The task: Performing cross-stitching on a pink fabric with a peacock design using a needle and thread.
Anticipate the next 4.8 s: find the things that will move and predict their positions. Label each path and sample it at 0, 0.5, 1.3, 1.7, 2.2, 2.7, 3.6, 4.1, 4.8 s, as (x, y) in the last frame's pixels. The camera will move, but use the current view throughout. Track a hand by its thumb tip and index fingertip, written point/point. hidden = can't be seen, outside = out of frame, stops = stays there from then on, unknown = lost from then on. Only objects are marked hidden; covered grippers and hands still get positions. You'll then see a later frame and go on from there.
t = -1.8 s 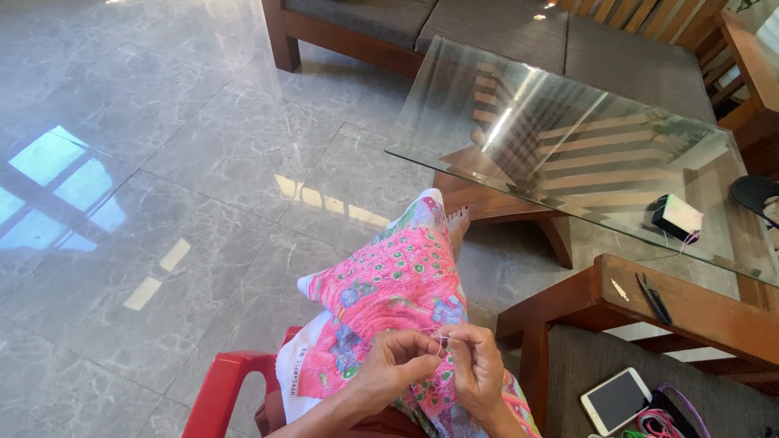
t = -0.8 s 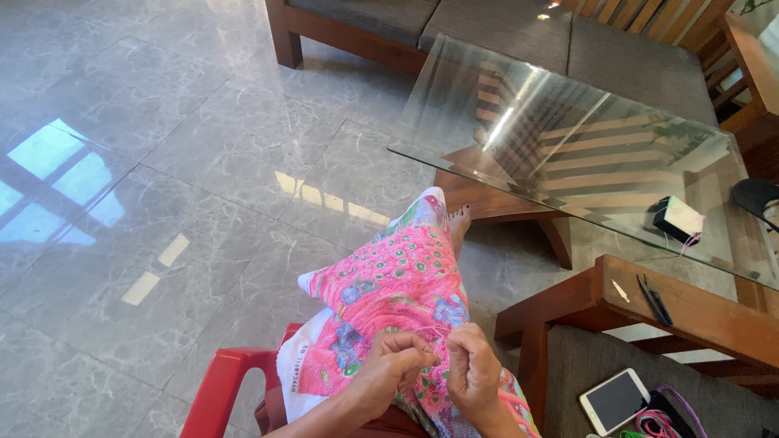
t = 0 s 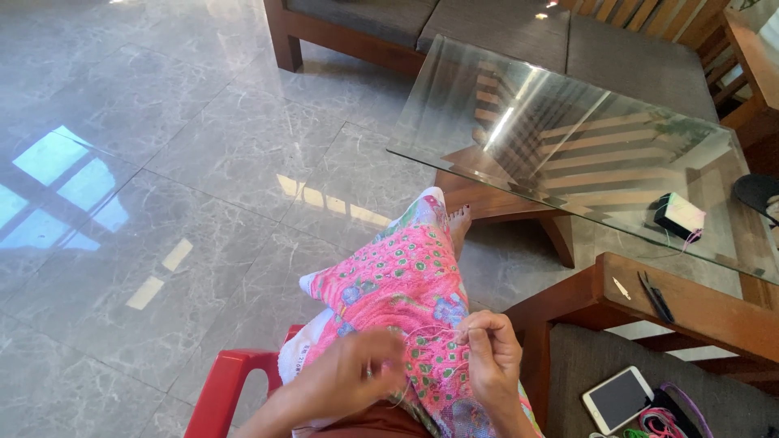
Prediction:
sewing needle with pink thread: (446, 333) (448, 328) (388, 328) (320, 311) (452, 330) (464, 336) (442, 305) (453, 299) (467, 305)
left hand: (404, 371)/(406, 378) (416, 314)/(419, 319) (374, 314)/(379, 315) (327, 301)/(334, 303) (389, 325)/(395, 323) (459, 333)/(459, 299) (444, 282)/(433, 296) (448, 290)/(455, 296) (388, 308)/(387, 319)
right hand: (474, 328)/(468, 334) (485, 329)/(479, 335) (446, 351)/(436, 342) (426, 344)/(417, 317) (492, 329)/(475, 337) (471, 327)/(460, 340) (456, 323)/(441, 326) (458, 304)/(456, 315) (496, 304)/(494, 309)

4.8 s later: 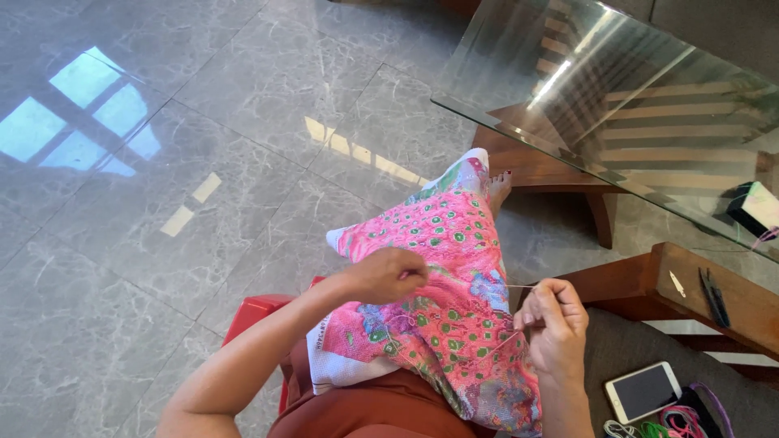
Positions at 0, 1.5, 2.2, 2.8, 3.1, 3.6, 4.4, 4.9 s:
sewing needle with pink thread: (505, 287) (435, 313) (439, 317) (445, 322) (445, 330) (445, 341) (445, 316) (454, 324)
left hand: (419, 279)/(416, 290) (428, 312)/(428, 310) (432, 316)/(436, 308) (436, 319)/(436, 315) (442, 331)/(440, 328) (447, 342)/(450, 343) (443, 320)/(441, 317) (445, 324)/(445, 322)
right hand: (538, 290)/(535, 295) (445, 327)/(440, 327) (448, 327)/(443, 325) (456, 328)/(452, 334) (468, 320)/(454, 295) (456, 325)/(454, 332) (442, 342)/(442, 331) (463, 328)/(459, 331)

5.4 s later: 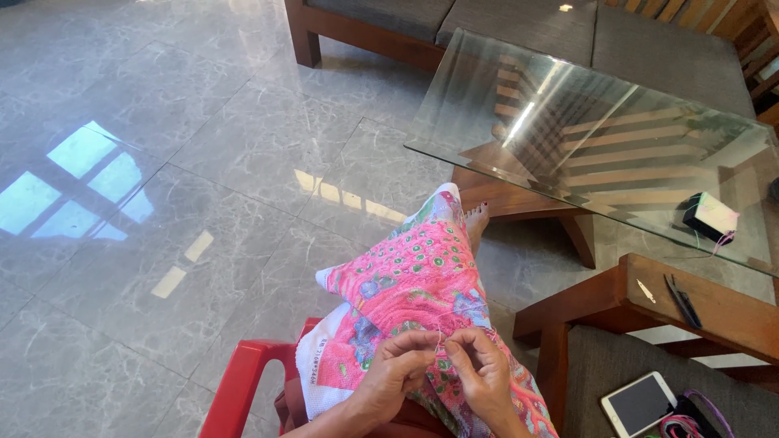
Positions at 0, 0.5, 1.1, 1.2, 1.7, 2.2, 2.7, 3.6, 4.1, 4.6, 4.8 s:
left hand: (434, 356)/(439, 341) (432, 326)/(435, 334) (429, 328)/(433, 330) (432, 343)/(432, 336) (437, 350)/(431, 351) (421, 345)/(419, 335) (432, 349)/(436, 351) (432, 355)/(432, 352) (430, 353)/(430, 352) (424, 353)/(417, 346) (424, 349)/(427, 346)
right hand: (448, 345)/(448, 352) (444, 353)/(443, 359) (447, 352)/(442, 348) (448, 351)/(444, 347) (447, 352)/(442, 348) (447, 355)/(442, 355) stops

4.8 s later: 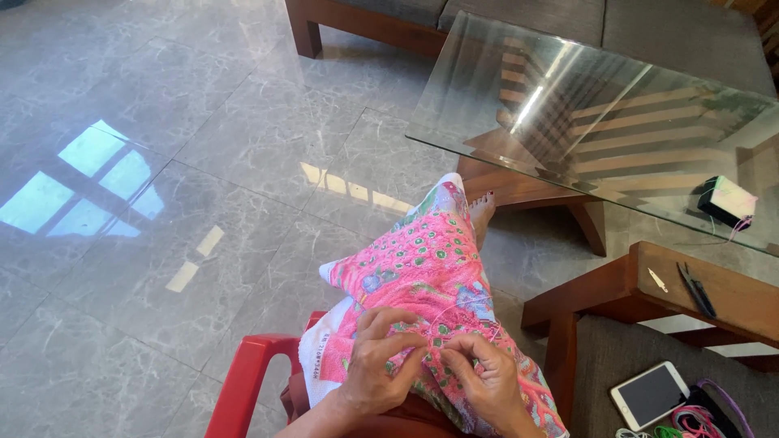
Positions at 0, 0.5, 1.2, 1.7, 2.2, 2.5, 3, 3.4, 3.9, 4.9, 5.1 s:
sewing needle with pink thread: (435, 347) (434, 344) (435, 342) (435, 345) (434, 345) (434, 344) (436, 343) (436, 344) (441, 341) (435, 341) (454, 329)
left hand: (423, 347)/(426, 345) (424, 345)/(426, 347) (423, 348)/(426, 352) (423, 344)/(424, 347) (426, 342)/(426, 346) (426, 343)/(427, 346) (425, 342)/(427, 346) (425, 344)/(426, 347) (424, 346)/(425, 348) (425, 337)/(428, 340) (439, 338)/(440, 343)
right hand: (443, 354)/(442, 356) (444, 347)/(442, 340) (445, 346)/(445, 341) (436, 352)/(434, 340) (436, 352)/(437, 348) (436, 351)/(435, 348) (437, 351)/(435, 348) (446, 349)/(443, 343) (456, 340)/(452, 341) (445, 346)/(444, 339) (467, 338)/(463, 322)

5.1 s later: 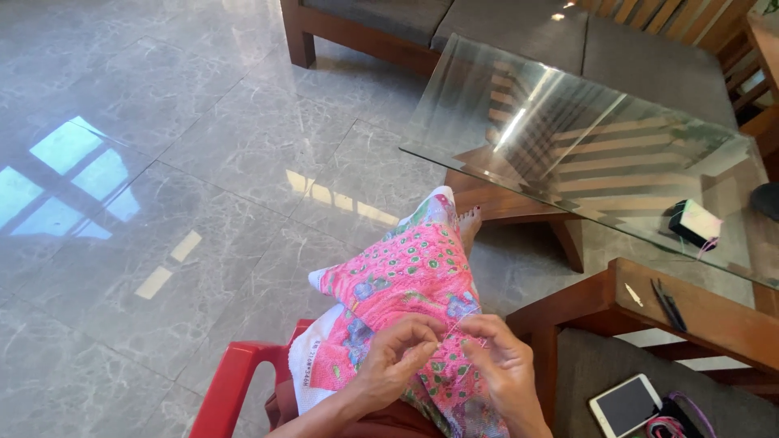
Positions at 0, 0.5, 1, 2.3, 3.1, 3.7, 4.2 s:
sewing needle with pink thread: (448, 336) (459, 346) (470, 342) (473, 299) (475, 329) (468, 333) (449, 331)
left hand: (434, 344)/(435, 350) (458, 352)/(453, 350) (439, 335)/(446, 335) (443, 282)/(442, 293) (457, 348)/(455, 344) (447, 337)/(449, 345) (413, 303)/(418, 320)
right hand: (460, 345)/(457, 329) (463, 340)/(459, 345) (486, 364)/(483, 361) (506, 314)/(498, 304) (488, 339)/(482, 327) (467, 335)/(463, 332) (460, 350)/(459, 350)

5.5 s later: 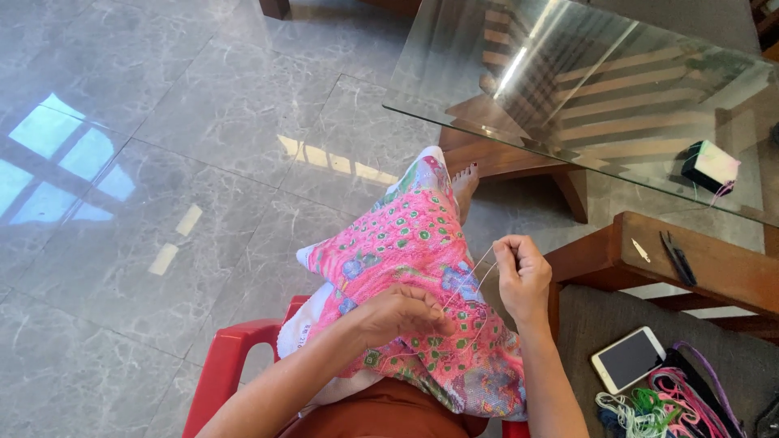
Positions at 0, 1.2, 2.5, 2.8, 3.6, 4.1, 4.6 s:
sewing needle with pink thread: (475, 275) (433, 322) (438, 327) (446, 321) (446, 317) (446, 317) (444, 326)
right hand: (499, 247)/(495, 252) (431, 339)/(445, 336) (445, 344)/(445, 336) (459, 328)/(459, 329) (461, 324)/(458, 321) (459, 324)/(456, 323) (458, 331)/(453, 335)

